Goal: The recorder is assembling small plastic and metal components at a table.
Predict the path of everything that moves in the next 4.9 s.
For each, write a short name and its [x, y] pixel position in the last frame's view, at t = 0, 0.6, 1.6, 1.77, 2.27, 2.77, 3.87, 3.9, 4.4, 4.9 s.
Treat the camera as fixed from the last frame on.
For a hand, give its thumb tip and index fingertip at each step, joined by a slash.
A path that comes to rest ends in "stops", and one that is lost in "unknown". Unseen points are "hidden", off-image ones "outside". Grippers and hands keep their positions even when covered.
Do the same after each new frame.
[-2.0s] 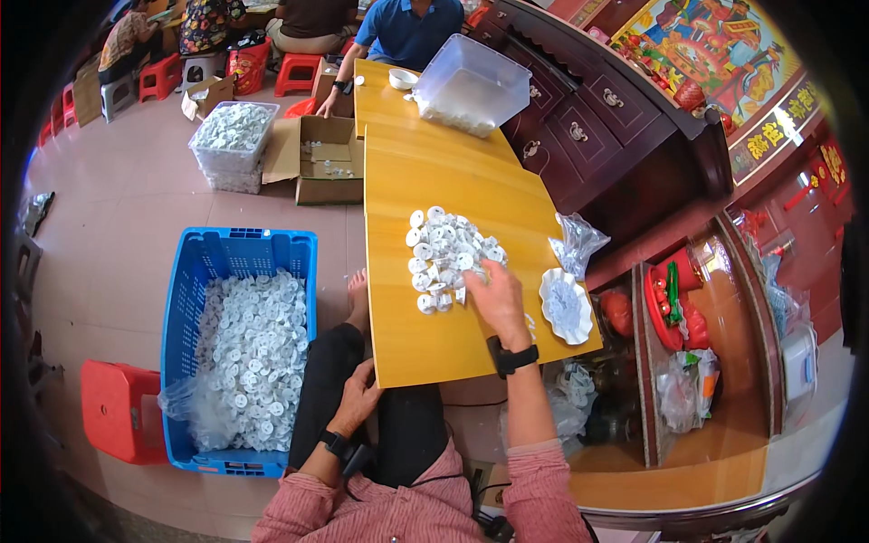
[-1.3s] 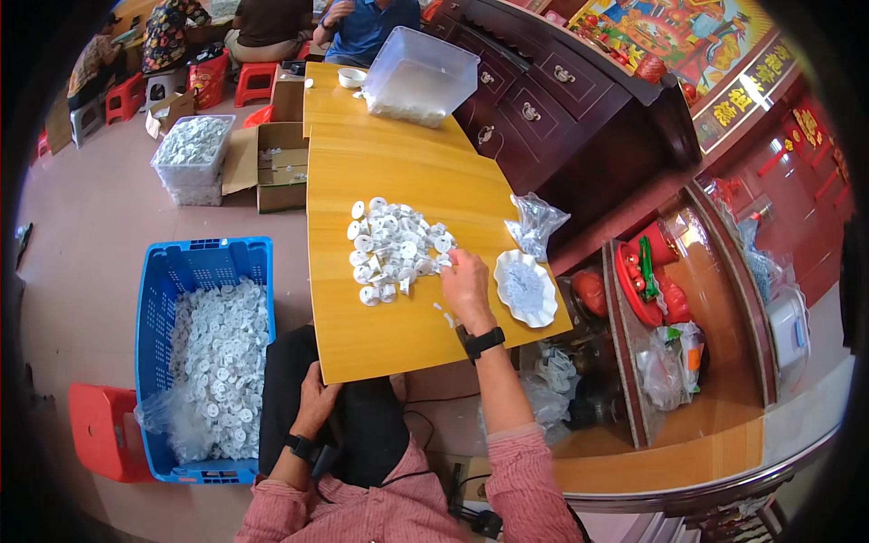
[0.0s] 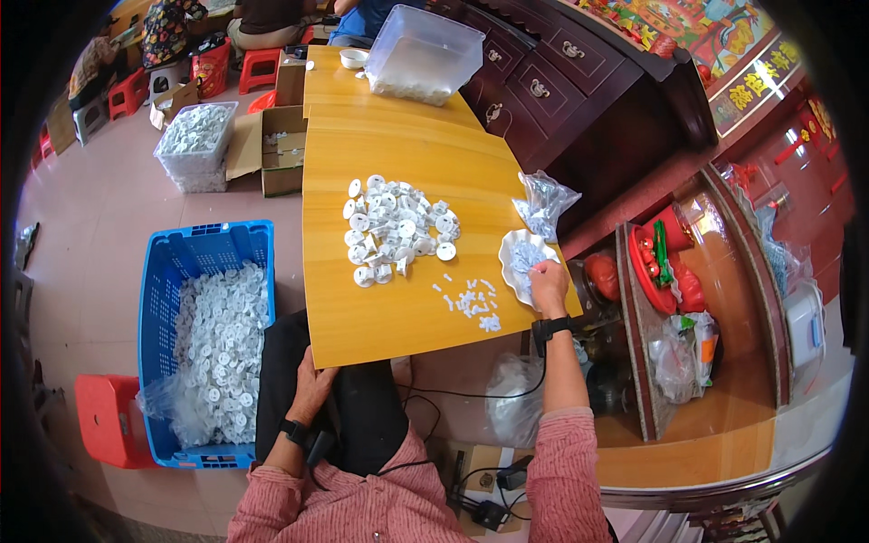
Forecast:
bunch of small white pins: [538, 269] [481, 290] [473, 309] [477, 312] stops
right hand: [531, 272]/[535, 271] [481, 288]/[482, 289] [474, 313]/[472, 309] [480, 314]/[478, 309] [506, 307]/[503, 303] [516, 299]/[512, 295] [517, 301]/[515, 296] [517, 302]/[515, 297] [525, 325]/[525, 319] [517, 321]/[520, 322]

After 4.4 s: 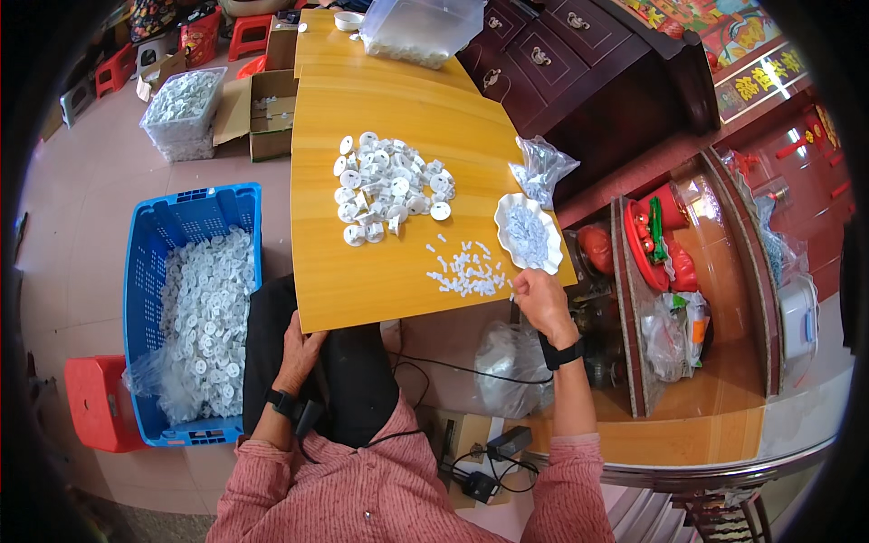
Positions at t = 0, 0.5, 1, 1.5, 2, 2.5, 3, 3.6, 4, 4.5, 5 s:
bunch of small white pins: hidden hidden [531, 245] [531, 243] [530, 234] [489, 245] [483, 249] [455, 264] [444, 274] [448, 283] [458, 288]
right hand: [519, 292]/[519, 285] [511, 287]/[514, 288] [527, 250]/[534, 245] [525, 247]/[531, 243] [526, 235]/[529, 233] [491, 247]/[492, 242] [487, 248]/[484, 243] [458, 266]/[455, 261] [451, 279]/[445, 271] [457, 288]/[450, 281] [469, 293]/[464, 288]

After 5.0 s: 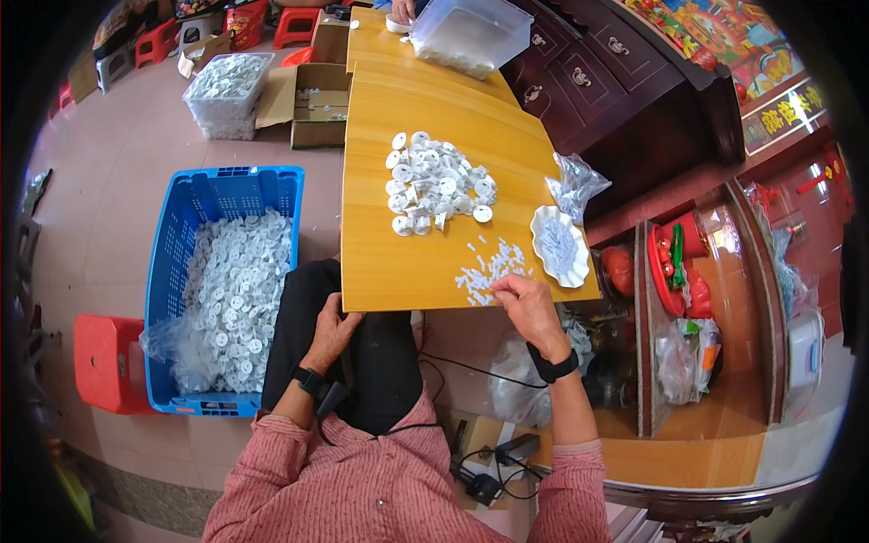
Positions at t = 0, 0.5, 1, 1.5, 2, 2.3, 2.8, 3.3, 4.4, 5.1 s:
right hand: [501, 294]/[497, 288] [513, 288]/[507, 285] [509, 294]/[497, 290] [500, 293]/[487, 289] [517, 282]/[510, 278] [532, 300]/[527, 295] [523, 307]/[515, 293] [512, 282]/[504, 258] [521, 268]/[511, 248] [481, 345]/[484, 337]

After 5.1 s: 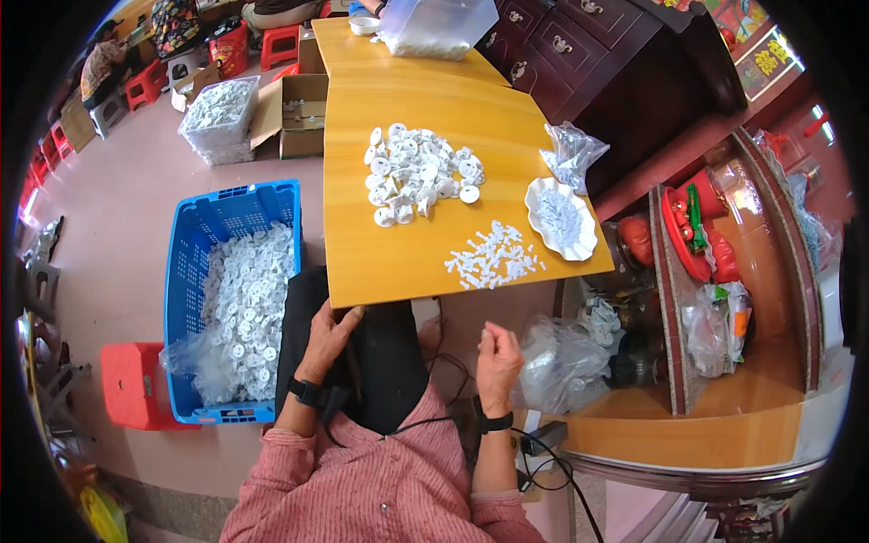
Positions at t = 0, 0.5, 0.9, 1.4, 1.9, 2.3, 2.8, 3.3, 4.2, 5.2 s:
black cable: [459, 364] [459, 364] [459, 364] [453, 384] [462, 382] [500, 395] [526, 347] [548, 346] [494, 378] [443, 393]
left hand: [360, 310]/[356, 297] [344, 329]/[339, 320] [372, 357]/[360, 328] [356, 351]/[363, 336] [350, 345]/[357, 333] [336, 342]/[344, 332] [340, 337]/[350, 325] [335, 334]/[346, 325] [339, 333]/[348, 323] [340, 340]/[352, 329]
right hand: [489, 332]/[492, 323] [450, 389]/[462, 385] [457, 377]/[469, 367] [470, 384]/[478, 370] [481, 382]/[489, 366] [471, 384]/[479, 378] [534, 348]/[537, 350] [557, 351]/[560, 356] [491, 377]/[495, 375] [422, 341]/[419, 327]

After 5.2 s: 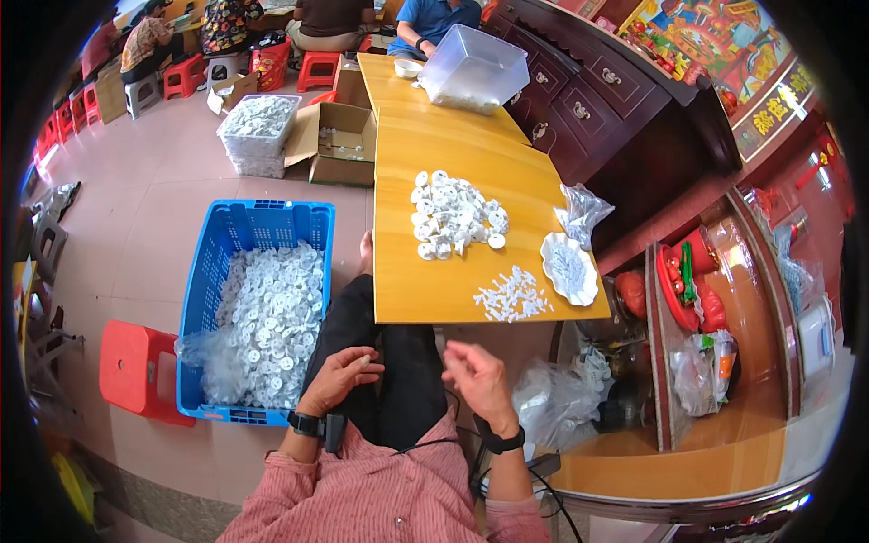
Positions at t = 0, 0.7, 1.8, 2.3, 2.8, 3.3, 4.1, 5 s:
white plastic disc: [459, 246] [473, 263] [411, 343] [417, 349] [414, 349] [412, 344] [410, 344] [408, 349]
small white pin: hidden hidden hidden [490, 322] [485, 327] [440, 340] [419, 349] [414, 350]
left hand: [365, 357]/[374, 349] [373, 357]/[384, 352] [419, 355]/[419, 335] [413, 350]/[421, 338] [410, 350]/[419, 339] [397, 337]/[417, 330] [398, 343]/[413, 332] [404, 348]/[415, 340]
right hand: [445, 363]/[442, 351] [474, 269]/[473, 252] [425, 355]/[428, 331] [493, 338]/[495, 322] [486, 330]/[491, 324] [447, 341]/[449, 339] [420, 352]/[425, 349] [415, 356]/[423, 350]

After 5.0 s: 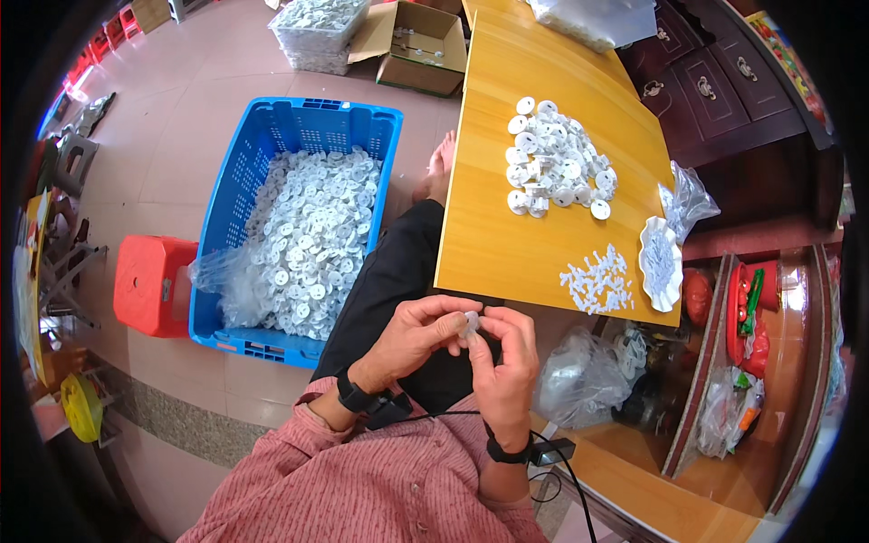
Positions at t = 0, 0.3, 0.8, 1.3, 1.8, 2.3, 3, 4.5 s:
white plastic disc: [468, 324] [467, 323] [468, 325] [461, 322] [443, 318] hidden hidden hidden
white plastic disc: [517, 201] [517, 201] [517, 201] [517, 201] [517, 201] [517, 201] [517, 201] [513, 240]
left hand: [463, 321]/[478, 310] [456, 312]/[476, 304] [461, 317]/[476, 310] [452, 311]/[468, 309] [438, 306]/[449, 307] [307, 215]/[312, 218] [405, 264]/[405, 247] [502, 240]/[513, 231]
right hand: [475, 334]/[486, 330] [475, 337]/[486, 336] [472, 333]/[482, 333] [469, 331]/[477, 334] [454, 327]/[463, 322] [529, 317]/[532, 310] [559, 317]/[568, 290] [568, 307]/[573, 304]

